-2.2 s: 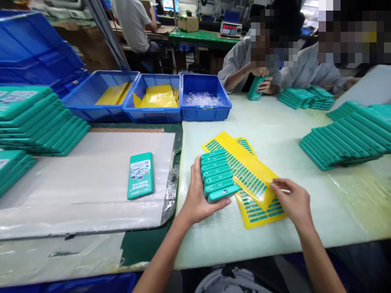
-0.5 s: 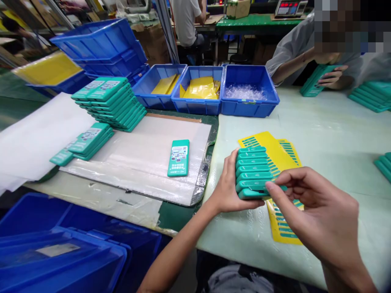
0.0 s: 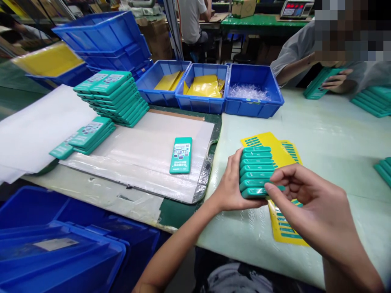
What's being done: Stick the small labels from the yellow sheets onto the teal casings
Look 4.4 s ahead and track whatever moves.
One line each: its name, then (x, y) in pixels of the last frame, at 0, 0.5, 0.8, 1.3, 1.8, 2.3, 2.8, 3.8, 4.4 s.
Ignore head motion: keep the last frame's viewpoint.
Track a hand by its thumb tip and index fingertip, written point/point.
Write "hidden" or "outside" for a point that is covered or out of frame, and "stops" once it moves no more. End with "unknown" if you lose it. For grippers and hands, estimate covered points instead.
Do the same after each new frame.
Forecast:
right hand: (266, 184)/(271, 184) (270, 180)/(282, 175) (273, 181)/(270, 158) (257, 185)/(265, 179) (255, 186)/(262, 193) (256, 175)/(262, 185) (268, 174)/(272, 184) (275, 171)/(276, 179) (264, 159)/(264, 169)

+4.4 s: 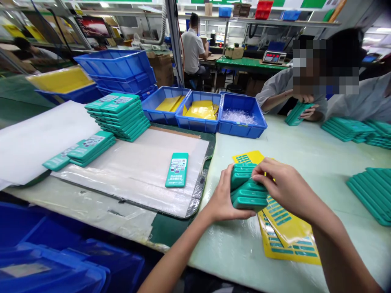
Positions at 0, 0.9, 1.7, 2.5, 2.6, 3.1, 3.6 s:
stack of teal casings: (247, 187) (247, 190) (238, 191) (233, 189) (231, 191) (234, 194) (229, 193)
left hand: (257, 219)/(234, 163) (259, 223)/(237, 166) (254, 223)/(233, 166) (249, 228)/(224, 167) (248, 229)/(224, 167) (248, 229)/(227, 168) (243, 212)/(224, 169)
right hand: (251, 173)/(252, 182) (263, 165)/(262, 172) (240, 170)/(239, 174) (269, 147)/(274, 150) (265, 135)/(267, 138) (257, 171)/(256, 173) (250, 103)/(252, 106)

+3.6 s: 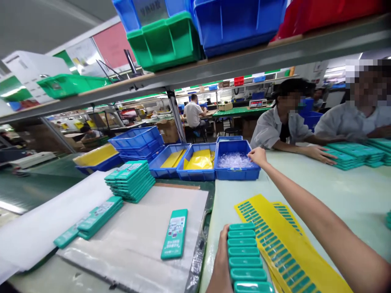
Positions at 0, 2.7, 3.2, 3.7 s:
stack of teal casings: (246, 259) outside outside hidden

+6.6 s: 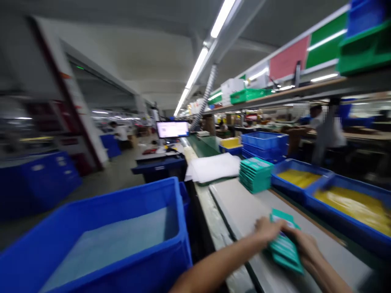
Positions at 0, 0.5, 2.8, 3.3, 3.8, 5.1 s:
stack of teal casings: (285, 240) (299, 246) hidden outside outside outside
small bunch of teal casings: hidden hidden (256, 163) outside outside hidden
right hand: (271, 216)/(272, 217) (281, 256)/(288, 232) unknown

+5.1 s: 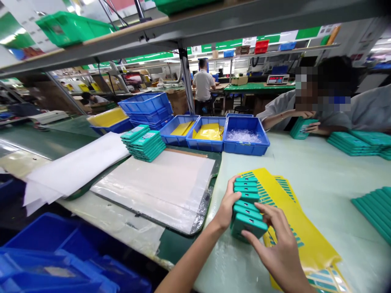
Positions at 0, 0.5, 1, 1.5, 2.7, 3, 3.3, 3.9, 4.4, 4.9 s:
yellow label sheet: (284, 213) (284, 213) (284, 213) (284, 213) (286, 211) (287, 212) (287, 215) (270, 200) stops
small teal label: hidden hidden hidden hidden hidden hidden (300, 249) (252, 221) (248, 223) (253, 227)
left hand: (243, 192)/(241, 176) (242, 192)/(242, 178) (234, 183)/(242, 181) (255, 239)/(234, 179) (260, 237)/(237, 182) (260, 238)/(237, 182) (263, 239)/(237, 182) (265, 244)/(238, 183) (267, 245)/(239, 183) (268, 248)/(240, 184)
right hand: (248, 223)/(256, 206) (240, 230)/(259, 192) (242, 224)/(260, 187) (253, 228)/(260, 196) (293, 235)/(298, 236) (293, 235)/(298, 242) (297, 233)/(304, 244) (261, 212)/(270, 216) (254, 213)/(262, 215) (255, 215)/(263, 217)

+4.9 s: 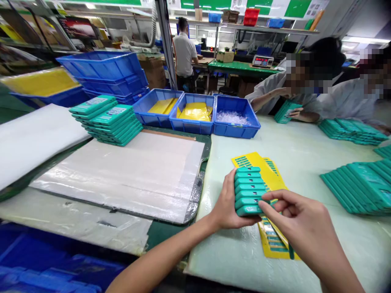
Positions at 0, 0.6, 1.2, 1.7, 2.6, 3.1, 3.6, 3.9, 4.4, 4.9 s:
yellow label sheet: (271, 183) (271, 183) (271, 183) (271, 183) (270, 190) (272, 193) stops
small teal label: hidden (277, 187) (250, 200) hidden hidden hidden hidden hidden hidden hidden
small teal label: hidden hidden hidden hidden (275, 211) (269, 188) (248, 193) hidden hidden hidden
small teal label: hidden hidden hidden hidden hidden hidden hidden hidden (263, 185) (247, 187)
right hand: (258, 199)/(261, 199) (284, 188)/(289, 186) (259, 195)/(259, 194) (286, 180)/(282, 182) (280, 204)/(284, 209) (278, 184)/(284, 187) (255, 185)/(261, 190) (267, 185)/(274, 180) (271, 180)/(276, 170) (252, 182)/(257, 184)

